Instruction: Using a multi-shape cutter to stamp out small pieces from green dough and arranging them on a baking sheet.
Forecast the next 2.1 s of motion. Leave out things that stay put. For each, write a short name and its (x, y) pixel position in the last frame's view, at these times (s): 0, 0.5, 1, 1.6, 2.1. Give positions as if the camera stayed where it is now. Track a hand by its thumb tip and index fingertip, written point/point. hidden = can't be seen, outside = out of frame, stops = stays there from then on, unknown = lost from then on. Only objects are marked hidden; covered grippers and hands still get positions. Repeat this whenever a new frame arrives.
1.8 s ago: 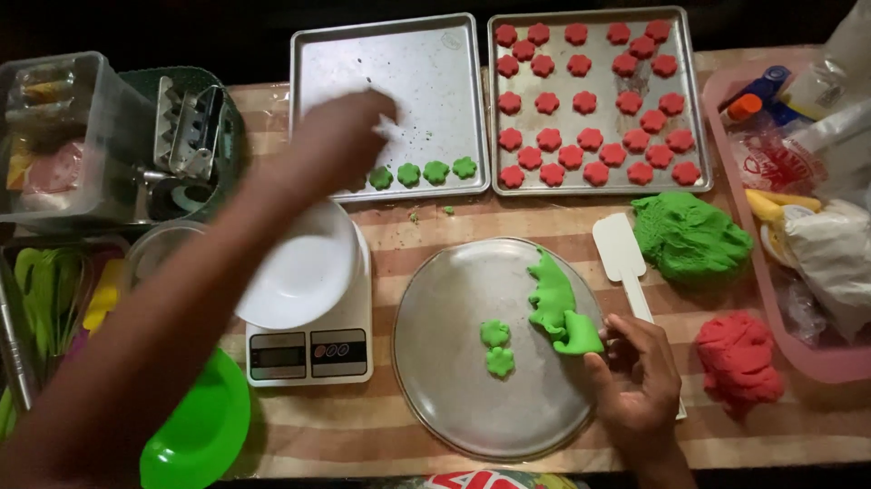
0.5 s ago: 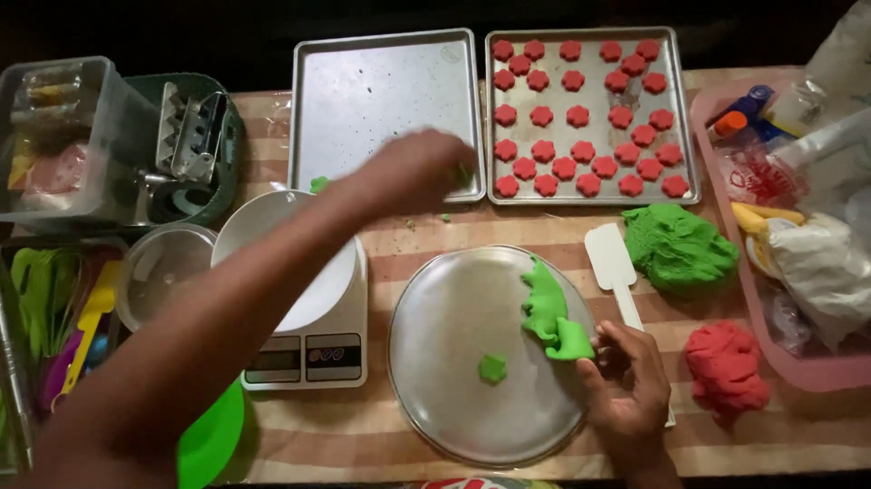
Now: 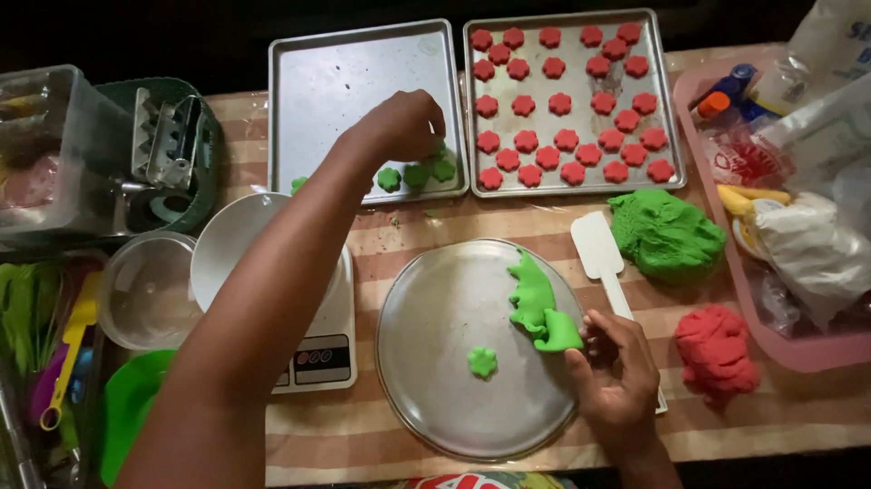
left hand: (429, 142)/(444, 141) (429, 144)/(448, 134) (483, 380)/(499, 336) (471, 371)/(480, 370) (418, 156)/(429, 165)

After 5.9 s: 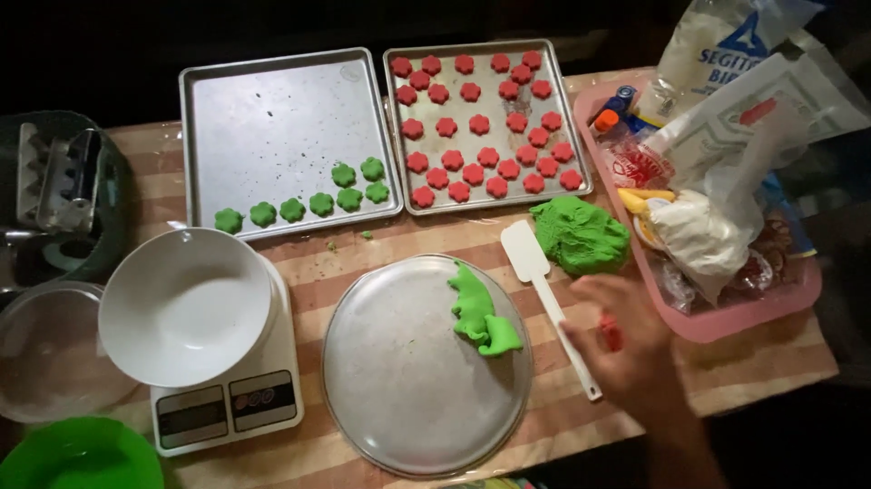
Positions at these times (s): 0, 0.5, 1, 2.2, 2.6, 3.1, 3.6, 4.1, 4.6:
small scrap of green dough: (479, 312) (479, 312) (457, 290) (440, 363) (451, 377) (448, 379) (349, 433) (91, 432) (50, 462)
right hand: (562, 330)/(575, 290) (492, 394)/(491, 306) (446, 301)/(454, 292) (527, 342)/(485, 286) (427, 429)/(427, 371) (435, 468)/(429, 330) (609, 397)/(620, 299) (714, 392)/(713, 305) (716, 372)/(716, 319)

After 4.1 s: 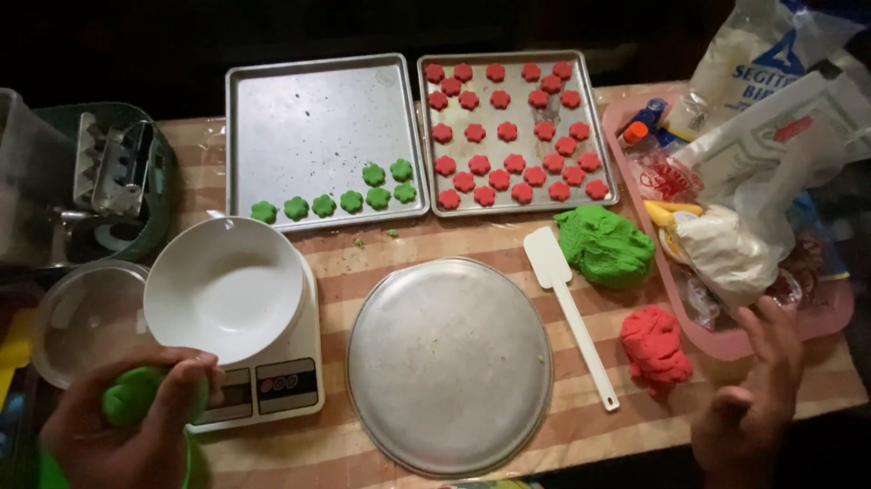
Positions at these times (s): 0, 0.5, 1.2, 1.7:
small scrap of green dough: (147, 395) (108, 421) (92, 382) (114, 383)
left hand: (196, 358)/(187, 356) (28, 389)/(102, 407) (193, 352)/(108, 329) (168, 357)/(141, 335)
right hand: (741, 401)/(743, 316) (744, 381)/(745, 331) (735, 360)/(749, 339) (760, 365)/(772, 348)

